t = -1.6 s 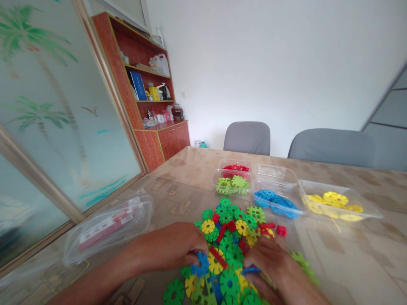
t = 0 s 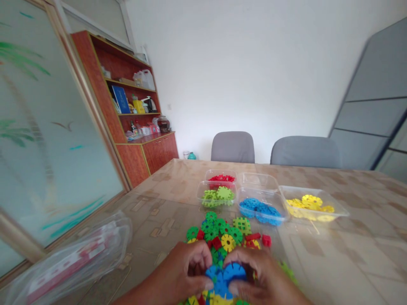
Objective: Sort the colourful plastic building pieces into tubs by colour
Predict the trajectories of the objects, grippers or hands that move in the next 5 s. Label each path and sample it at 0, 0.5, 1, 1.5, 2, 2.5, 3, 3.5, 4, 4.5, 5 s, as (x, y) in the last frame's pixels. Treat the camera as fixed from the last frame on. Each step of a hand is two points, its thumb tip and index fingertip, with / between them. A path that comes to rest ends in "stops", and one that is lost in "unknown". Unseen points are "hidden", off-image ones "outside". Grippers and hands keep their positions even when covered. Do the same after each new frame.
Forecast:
blue snowflake disc: (214, 278) (257, 210) hidden hidden hidden hidden hidden hidden hidden hidden hidden
blue snowflake disc: (234, 274) (259, 211) hidden hidden hidden hidden hidden hidden hidden hidden hidden
blue snowflake disc: hidden hidden hidden hidden hidden (215, 227) (205, 239) (204, 241) (195, 254) (187, 260) (183, 256)
left hand: (214, 289)/(209, 275) (204, 256)/(205, 259) (196, 255)/(203, 237) (198, 227)/(203, 226) (210, 245)/(212, 228) (211, 233)/(217, 227) (207, 233)/(209, 229) (205, 232)/(211, 232) (198, 242)/(204, 247) (191, 248)/(196, 253) (190, 244)/(195, 247)
right hand: (238, 290)/(227, 278) (255, 207)/(257, 214) (271, 235)/(264, 236) (251, 261)/(240, 248) (247, 277)/(237, 256) (253, 271)/(243, 272) (249, 274)/(235, 262) (243, 269)/(229, 267) (236, 273)/(230, 290) (223, 267)/(212, 256) (222, 281)/(213, 253)

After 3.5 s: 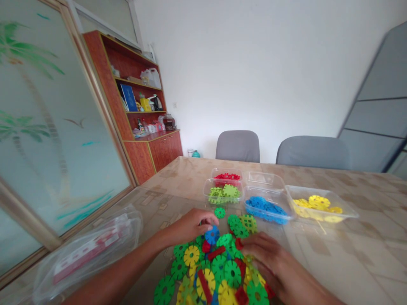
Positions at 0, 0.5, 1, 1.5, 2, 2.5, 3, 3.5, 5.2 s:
blue snowflake disc: (212, 235) (203, 246) (196, 251) (191, 248) (188, 252) (188, 252) hidden hidden hidden
blue snowflake disc: hidden hidden hidden (205, 240) (205, 239) (204, 240) (217, 245) (243, 235) hidden
blue snowflake discs: hidden hidden hidden hidden (221, 262) (219, 260) (235, 249) (251, 227) hidden
left hand: (212, 226)/(218, 227) (206, 235)/(211, 240) (199, 241)/(203, 246) (198, 238)/(202, 241) (204, 247)/(211, 236) (203, 245)/(206, 236) (217, 243)/(218, 240) (220, 248)/(221, 242) (200, 292)/(208, 253)
right hand: (250, 262)/(236, 259) (243, 266)/(237, 281) (230, 260)/(218, 249) (228, 272)/(219, 246) (243, 257)/(232, 251) (224, 277)/(215, 255) (238, 255)/(246, 255) (247, 229)/(249, 229) unknown

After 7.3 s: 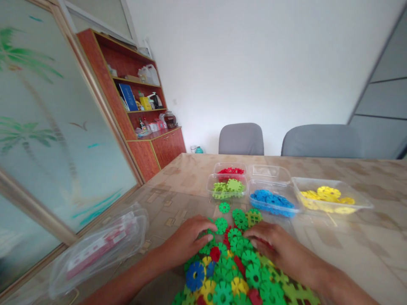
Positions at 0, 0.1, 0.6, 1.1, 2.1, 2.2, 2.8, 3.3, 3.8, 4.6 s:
blue snowflake disc: (195, 275) (195, 275) (196, 276) (200, 270) (206, 279) stops
green snowflake discs: hidden hidden hidden hidden (230, 236) (232, 243) (236, 253) (239, 239) (254, 219) (274, 167)
green snowflake disc: hidden hidden hidden hidden hidden hidden (206, 239) (204, 239) (242, 223) (270, 170)
left hand: (214, 238)/(220, 233) (220, 252)/(223, 239) (203, 278)/(207, 252) (208, 276)/(202, 270) (212, 246)/(213, 249) (208, 233)/(210, 235) (203, 249)/(213, 236) (206, 238)/(204, 237) (243, 222)/(235, 217) (202, 210)/(205, 205)
right hand: (254, 241)/(249, 249) (256, 234)/(250, 241) (252, 234)/(245, 237) (256, 230)/(249, 236) (238, 244)/(231, 238) (238, 243)/(233, 242) (240, 273)/(227, 248) (246, 246)/(237, 239) (249, 219)/(248, 216) (269, 164)/(271, 164)

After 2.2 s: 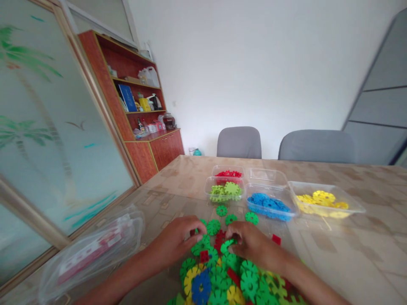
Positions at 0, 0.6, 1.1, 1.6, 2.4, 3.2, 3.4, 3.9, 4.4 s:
green snowflake discs: (228, 247) (232, 258) (235, 243) (250, 223) (271, 171) (266, 184) stops
green snowflake disc: hidden (202, 243) (200, 243) (238, 227) (267, 174) (260, 187) stops
green snowflake disc: hidden hidden hidden hidden (200, 226) (200, 228) (201, 226) (201, 221) (213, 225)
left hand: (204, 237)/(206, 239) (199, 254)/(209, 240) (202, 242)/(200, 241) (239, 226)/(231, 221) (199, 214)/(201, 209) (203, 233)/(204, 225) (203, 229)/(204, 222) (202, 222)/(200, 220) (209, 234)/(212, 222)
right hand: (234, 248)/(229, 246) (236, 278)/(222, 252) (242, 250)/(233, 244) (245, 222)/(244, 220) (265, 168)/(267, 168) (294, 253)/(282, 237) (294, 273)/(280, 247) outside/(246, 269) (270, 264)/(265, 272)

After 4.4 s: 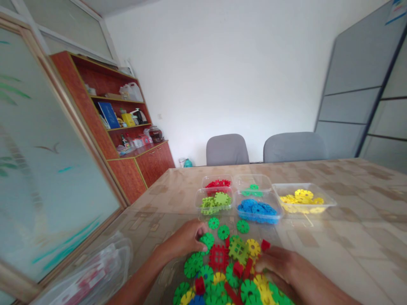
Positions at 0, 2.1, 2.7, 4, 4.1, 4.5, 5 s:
green snowflake discs: (214, 223) (215, 230) (222, 237) (222, 224) (225, 217) (242, 180) (247, 187)
green snowflake discs: (242, 226) (242, 226) (241, 229) (256, 235) (255, 240) (250, 236) (253, 237)
left hand: (203, 251)/(205, 237) (212, 236)/(219, 229) (220, 235)/(227, 228) (219, 221)/(220, 223) (222, 214)/(223, 215) (246, 175)/(244, 171) (238, 187)/(241, 180)

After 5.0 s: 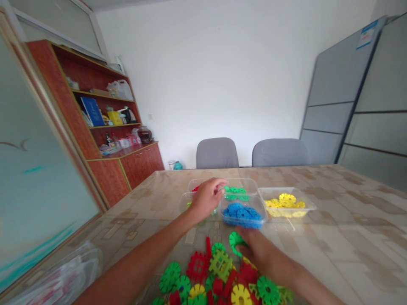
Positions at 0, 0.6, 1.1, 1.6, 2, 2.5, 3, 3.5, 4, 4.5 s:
green snowflake discs: (237, 243) (243, 191) hidden hidden hidden hidden hidden hidden hidden hidden
green snowflake discs: hidden hidden hidden (181, 274) (180, 267) (174, 299) outside outside outside outside
left hand: (223, 190)/(227, 184) (164, 265)/(173, 256) outside/(196, 287) (177, 287)/(189, 270) (181, 274)/(186, 263) (179, 297)/(189, 290) outside/(188, 301) outside outside outside
right hand: (242, 246)/(233, 238) (259, 185)/(256, 184) outside/(252, 272) outside outside outside outside outside outside outside

